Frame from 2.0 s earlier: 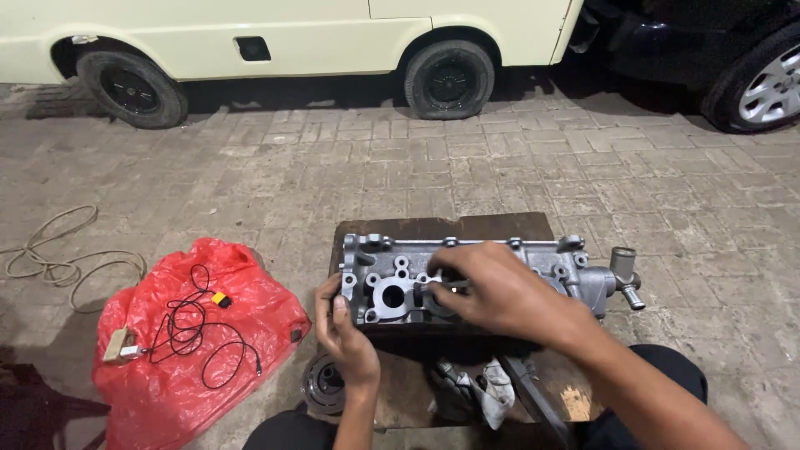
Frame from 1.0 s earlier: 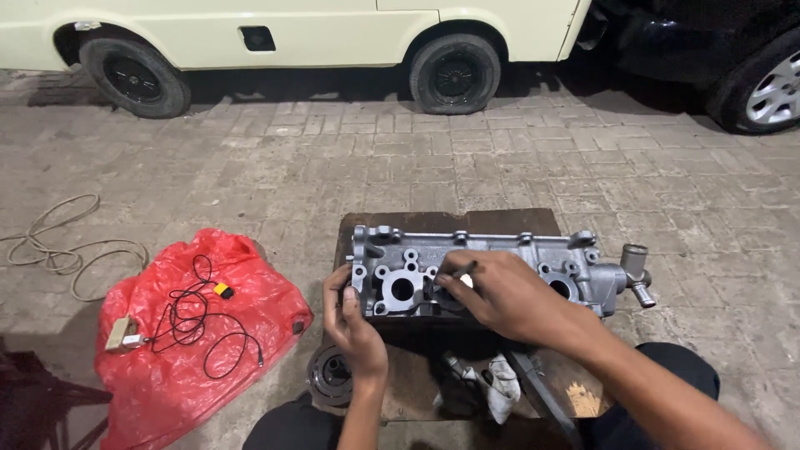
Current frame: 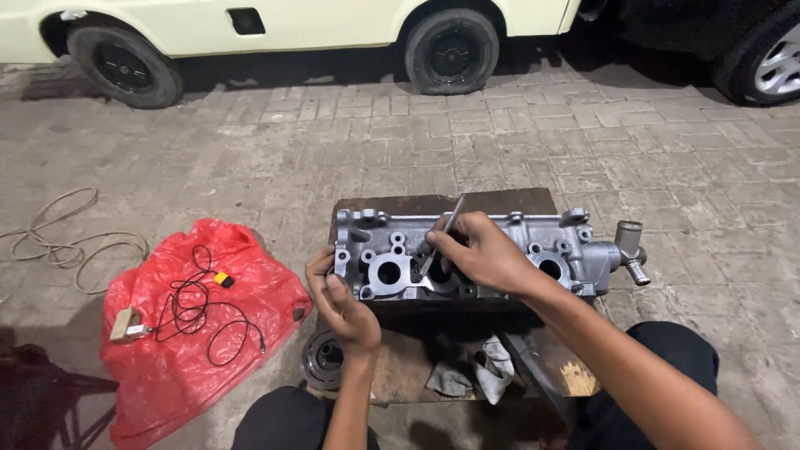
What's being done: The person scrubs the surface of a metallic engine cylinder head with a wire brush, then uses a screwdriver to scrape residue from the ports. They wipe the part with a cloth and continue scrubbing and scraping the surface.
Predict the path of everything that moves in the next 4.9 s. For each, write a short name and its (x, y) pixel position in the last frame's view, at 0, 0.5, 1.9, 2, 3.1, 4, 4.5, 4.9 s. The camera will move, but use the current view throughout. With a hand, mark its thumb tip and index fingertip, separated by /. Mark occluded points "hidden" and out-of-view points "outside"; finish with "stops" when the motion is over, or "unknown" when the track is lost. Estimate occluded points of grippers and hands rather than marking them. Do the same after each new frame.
thin metal scraper tool: (442, 234) (453, 310) (468, 256) (468, 262) (476, 281) (468, 284) (463, 258) (445, 273)
right hand: (433, 236)/(431, 256) (435, 290)/(423, 283) (446, 273)/(442, 272) (443, 280)/(437, 277) (447, 277)/(442, 277) (450, 281)/(446, 302) (443, 272)/(445, 278) (433, 269)/(435, 272)

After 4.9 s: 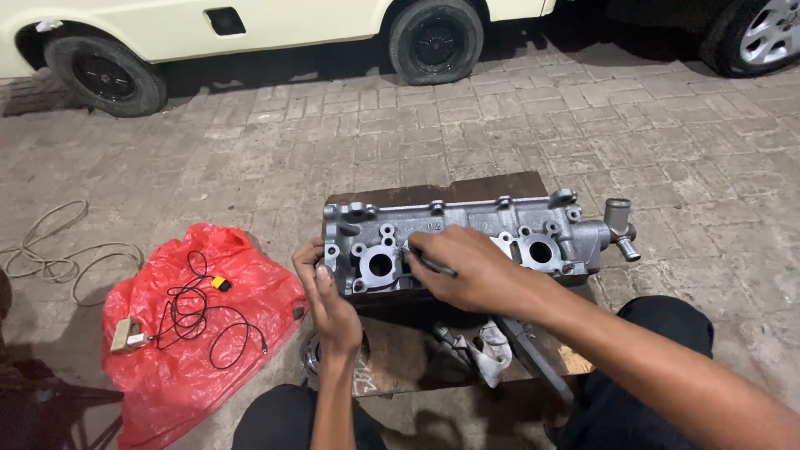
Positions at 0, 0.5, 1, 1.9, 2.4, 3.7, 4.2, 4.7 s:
thin metal scraper tool: (430, 261) (443, 262) (455, 236) (444, 258) (448, 245) (430, 277) (428, 254) (418, 227)
right hand: (417, 258)/(420, 262) (424, 263)/(431, 258) (435, 249)/(447, 272) (423, 262)/(434, 266) (420, 263)/(437, 278) (412, 275)/(419, 258) (406, 257)/(424, 268) (396, 247)/(410, 253)

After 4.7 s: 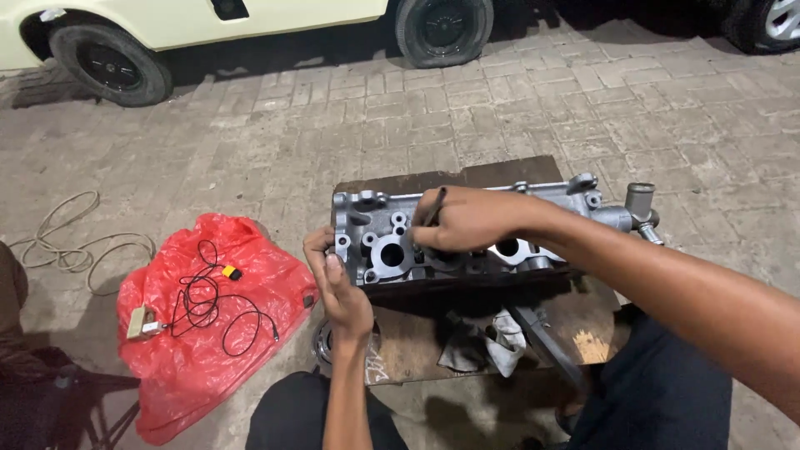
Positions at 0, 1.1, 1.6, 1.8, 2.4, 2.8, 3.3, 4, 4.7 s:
thin metal scraper tool: (431, 215) (420, 204) (410, 221) (407, 247) (431, 211) (402, 293) (418, 216) (427, 209) (437, 201)
right hand: (409, 236)/(423, 241) (408, 239)/(423, 243) (407, 246)/(432, 245) (414, 243)/(439, 249) (413, 232)/(436, 243) (416, 260)/(428, 266) (421, 251)/(437, 248) (412, 256)/(429, 256) (417, 221)/(433, 239)

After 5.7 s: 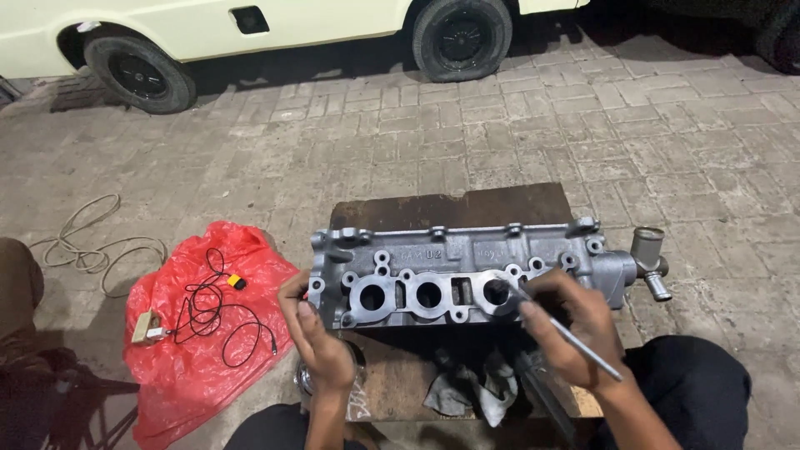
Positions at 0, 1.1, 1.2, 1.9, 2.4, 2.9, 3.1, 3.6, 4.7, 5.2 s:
thin metal scraper tool: (562, 330) (430, 292) (435, 304) (396, 315) (420, 275) (439, 286) (430, 320) (410, 342) (406, 347) (433, 267)
right hand: (524, 311)/(520, 301) (398, 303)/(409, 318) (402, 310)/(411, 323) (406, 291)/(390, 286) (399, 302)/(407, 289) (424, 293)/(414, 295) (422, 320)/(410, 307) (393, 319)/(379, 311) (387, 326)/(372, 315) (415, 286)/(408, 288)

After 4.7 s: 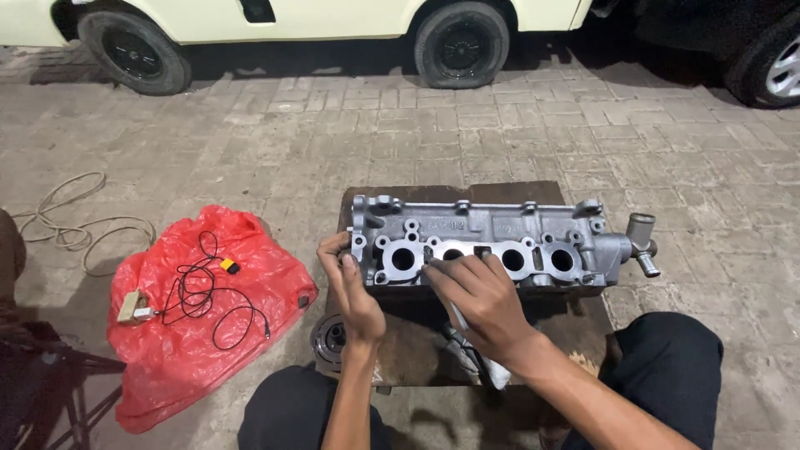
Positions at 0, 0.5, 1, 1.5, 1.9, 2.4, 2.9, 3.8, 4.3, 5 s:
thin metal scraper tool: (449, 297) (473, 229) (469, 266) (449, 223) (455, 261) (455, 294) (461, 301) (457, 288) (451, 226) (494, 291)
right hand: (431, 279)/(418, 268) (455, 246)/(447, 249) (446, 248)/(436, 241) (439, 250)/(440, 245) (436, 261)/(430, 253) (436, 274)/(424, 261) (444, 279)/(429, 268) (436, 264)/(429, 261) (444, 255)/(440, 256) (476, 281)/(463, 290)

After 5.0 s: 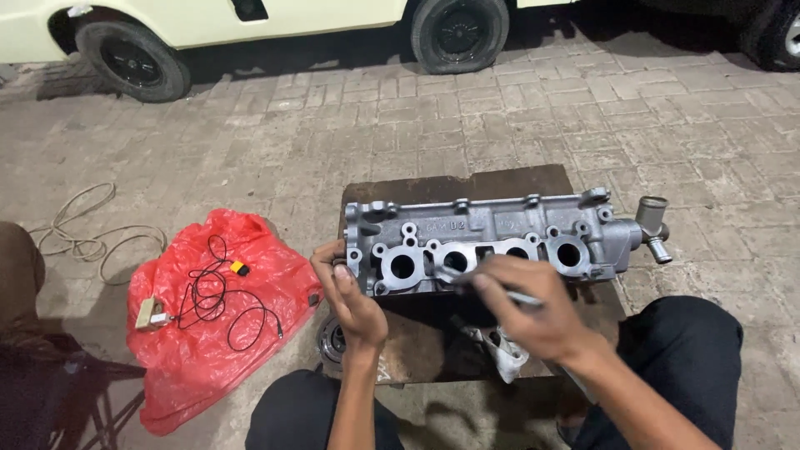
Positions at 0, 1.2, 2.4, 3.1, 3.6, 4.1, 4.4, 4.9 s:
thin metal scraper tool: (494, 288) (466, 240) (422, 219) (461, 291) (409, 235) (457, 268) (457, 280) (434, 229)
right hand: (474, 278)/(461, 288) (457, 241)/(457, 261) (418, 219)/(419, 232) (445, 273)/(438, 255) (404, 257)/(424, 264) (434, 256)/(421, 254) (436, 260)/(443, 259) (421, 240)/(424, 253)

